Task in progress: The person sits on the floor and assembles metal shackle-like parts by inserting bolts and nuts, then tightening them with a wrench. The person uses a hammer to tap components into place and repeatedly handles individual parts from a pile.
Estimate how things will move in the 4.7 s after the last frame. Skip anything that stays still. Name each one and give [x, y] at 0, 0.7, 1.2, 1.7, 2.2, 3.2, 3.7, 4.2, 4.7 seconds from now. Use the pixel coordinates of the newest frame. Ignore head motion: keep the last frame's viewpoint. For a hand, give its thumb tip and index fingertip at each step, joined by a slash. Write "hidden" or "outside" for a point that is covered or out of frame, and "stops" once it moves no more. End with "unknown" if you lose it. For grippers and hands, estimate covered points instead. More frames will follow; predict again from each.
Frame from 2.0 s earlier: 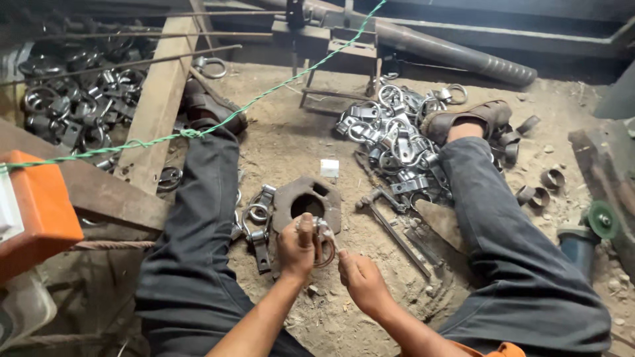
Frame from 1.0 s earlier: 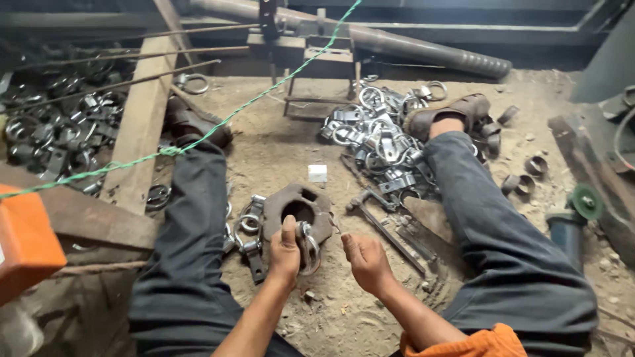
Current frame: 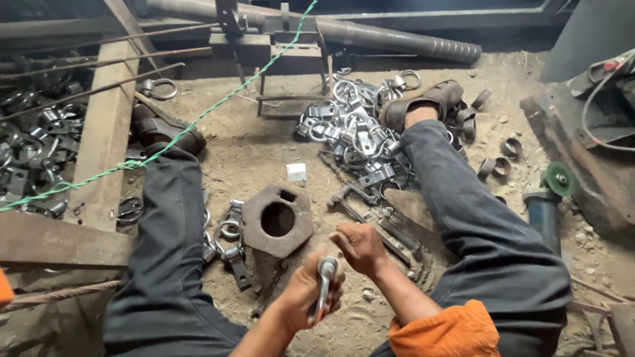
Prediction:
chrome shackle ring: [321, 296] [295, 247] [306, 274] [298, 251] [298, 260] [302, 259] [296, 272] [296, 253] [299, 261]
steel wrench: [308, 245] [308, 249] [330, 245] [311, 249] [313, 244] [314, 245] [322, 242] [308, 251] [312, 244]
chrome bracket with rolled eye: [323, 270] [282, 234] [308, 249] [287, 232] [290, 240] [292, 237] [299, 247] [285, 229] [290, 238]
left hand: [318, 246]/[334, 282] [281, 231]/[285, 236] [301, 226]/[319, 250] [276, 228]/[287, 237] [277, 219]/[298, 237] [277, 221]/[298, 232] [293, 228]/[307, 250] [273, 222]/[285, 234] [274, 221]/[293, 244]
right hand: [333, 235]/[347, 243] [317, 251]/[328, 281] [330, 246]/[344, 247] [316, 251]/[324, 280] [316, 245]/[330, 263] [318, 247]/[332, 270] [320, 248]/[334, 244] [311, 253]/[320, 278] [316, 249]/[332, 265]

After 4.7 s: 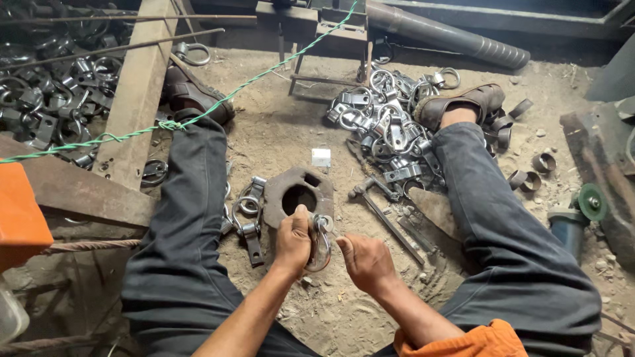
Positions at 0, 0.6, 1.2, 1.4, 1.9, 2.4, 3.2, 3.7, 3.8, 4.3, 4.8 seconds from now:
chrome shackle ring: [320, 250] [322, 254] [320, 242] [322, 246] [314, 255] [321, 247] [329, 258] [330, 256] stops
steel wrench: [335, 235] [354, 224] [338, 265] [336, 255] [345, 232] [337, 261] [357, 231] [370, 231] [371, 231] [364, 229] [370, 227]
chrome bracket with rolled eye: [315, 225] [319, 230] [318, 223] [317, 223] [318, 231] [315, 223] [327, 231] stops
small steel nut: hidden hidden hidden hidden hidden hidden [334, 234] [340, 233] [340, 233] [341, 231] [348, 233]
left hand: [301, 206]/[316, 231] [312, 209]/[324, 232] [312, 218]/[311, 224] [309, 213]/[312, 228] [311, 212]/[323, 235] [304, 215]/[311, 227] [322, 216]/[322, 236] [323, 215]/[324, 229] [323, 216]/[325, 229] [324, 217]/[324, 233] [325, 214]/[327, 223]
right hand: [339, 240]/[352, 259] [357, 225]/[366, 229] [339, 247]/[339, 275] [337, 247]/[340, 274] [348, 238]/[353, 234] [338, 248]/[335, 268] [339, 235]/[340, 237] [348, 233]/[348, 231] [349, 231]/[349, 231] [342, 239]/[344, 234] [347, 234]/[351, 230]

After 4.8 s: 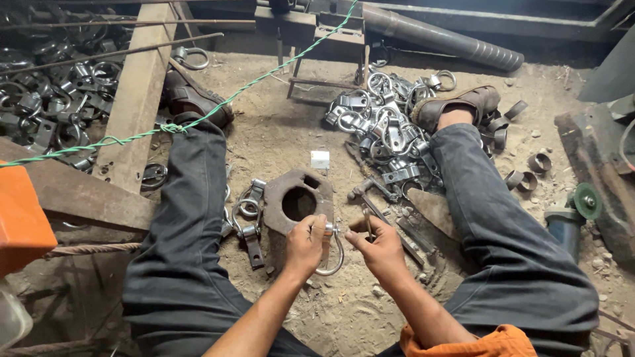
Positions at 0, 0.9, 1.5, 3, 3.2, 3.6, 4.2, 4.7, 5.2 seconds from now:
chrome shackle ring: [332, 256] [340, 245] [349, 244] [338, 250] [346, 250] [352, 257] [360, 254] [384, 241] [362, 255]
steel wrench: [369, 227] [356, 232] [367, 224] [357, 238] [370, 228] [369, 231] [382, 227] [365, 241] [350, 253]
chrome bracket with rolled eye: [327, 229] [331, 221] [331, 228] [322, 205] [326, 207] [342, 216] [353, 215] [366, 213] [342, 238]
steel bolt: [334, 230] hidden hidden hidden hidden [330, 232] [339, 229] [342, 246] [334, 260]
left hand: [324, 215]/[326, 223] [336, 233]/[327, 210] [316, 212]/[342, 225] [330, 222]/[337, 221] [337, 226]/[341, 221] [339, 238]/[342, 218] [333, 224]/[334, 241] [334, 238]/[328, 238] [315, 243]/[332, 241]
right hand: [346, 235]/[349, 231] [350, 236]/[350, 235] [358, 231]/[358, 243] [345, 244]/[342, 225] [350, 233]/[347, 215] [344, 240]/[342, 233] [360, 224]/[360, 233] [371, 216]/[371, 229] [359, 218]/[356, 236]

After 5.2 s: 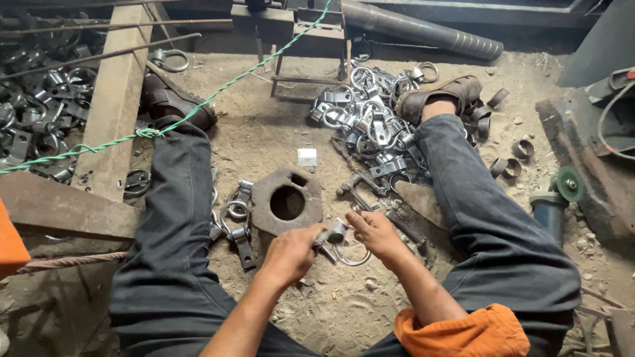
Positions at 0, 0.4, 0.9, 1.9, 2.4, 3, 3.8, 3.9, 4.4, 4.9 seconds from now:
chrome shackle ring: [351, 251] [335, 275] [334, 303] stops
steel wrench: [341, 250] [331, 259] [346, 275] stops
chrome bracket with rolled eye: [331, 235] [299, 214] [303, 220] [297, 206] [299, 220] [300, 220] [311, 222] [315, 222] [323, 227] [304, 217]
hammer: [364, 205] [364, 205] [361, 209] [329, 223] [326, 251] [328, 279] [332, 273] [335, 275] [392, 269] [349, 262]
left hand: [304, 242]/[321, 238] [307, 223]/[317, 227] [304, 219]/[322, 229] [306, 216]/[313, 225] [297, 231]/[288, 232] [283, 229]/[287, 241] [308, 235]/[304, 234] [314, 233]/[314, 232] [332, 238]/[330, 229] [300, 224]/[296, 215]
right hand: [348, 214]/[346, 233] [335, 258]/[337, 245] [376, 222]/[383, 216] [373, 226]/[370, 235] [352, 240]/[352, 255] [347, 247]/[350, 258] [347, 242]/[354, 253] [345, 244]/[351, 251] [333, 255]/[336, 249] [342, 243]/[343, 248]

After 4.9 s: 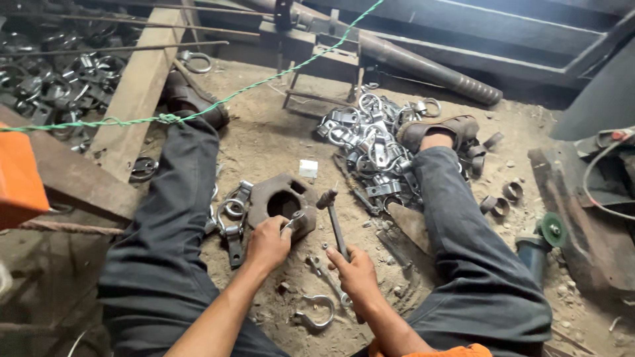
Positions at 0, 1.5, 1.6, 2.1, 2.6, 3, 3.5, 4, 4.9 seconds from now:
chrome bracket with rolled eye: [295, 221] [295, 220] [294, 217] [294, 216] [292, 217] [291, 218] [304, 220] [324, 238] [305, 254]
hammer: [337, 230] [361, 219] [344, 216] [325, 229] [324, 228] [329, 227] [339, 223] [345, 220] [323, 226]
left hand: [290, 227]/[288, 219] [290, 236]/[284, 235] [288, 233]/[281, 233] [280, 231]/[276, 240] [277, 231]/[276, 237] [282, 233]/[277, 236] [300, 235]/[300, 236] [321, 253]/[324, 251] [304, 264]/[297, 254]
right hand: [328, 251]/[329, 256] [362, 246]/[350, 254] [347, 242]/[336, 255] [333, 246]/[329, 259] [332, 246]/[329, 256] [336, 243]/[329, 253] [330, 243]/[335, 255] [325, 244]/[328, 240] [316, 259]/[324, 251]

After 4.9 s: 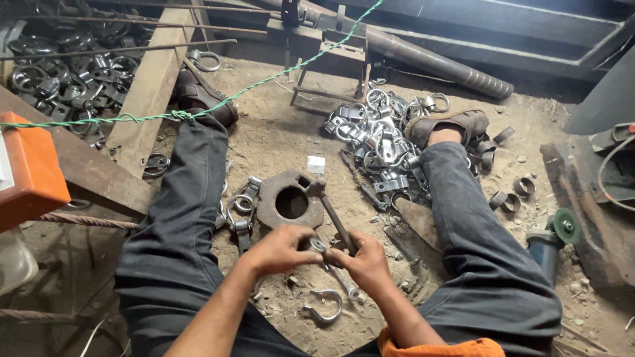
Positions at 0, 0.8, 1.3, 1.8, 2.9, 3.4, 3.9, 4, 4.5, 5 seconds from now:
chrome bracket with rolled eye: [319, 247] [287, 202] [288, 227] [291, 226] hidden hidden hidden [298, 246] [317, 242] [320, 238]
hammer: [336, 220] [347, 211] [387, 196] [342, 220] hidden hidden hidden hidden [343, 227] [342, 224]
left hand: [318, 256]/[311, 247] [270, 209]/[296, 208] [288, 236]/[294, 241] [292, 241]/[296, 244] unknown
right hand: [329, 252]/[338, 245] [353, 233]/[349, 236] [390, 226]/[378, 233] [347, 242]/[349, 253] [325, 263]/[320, 263] unknown

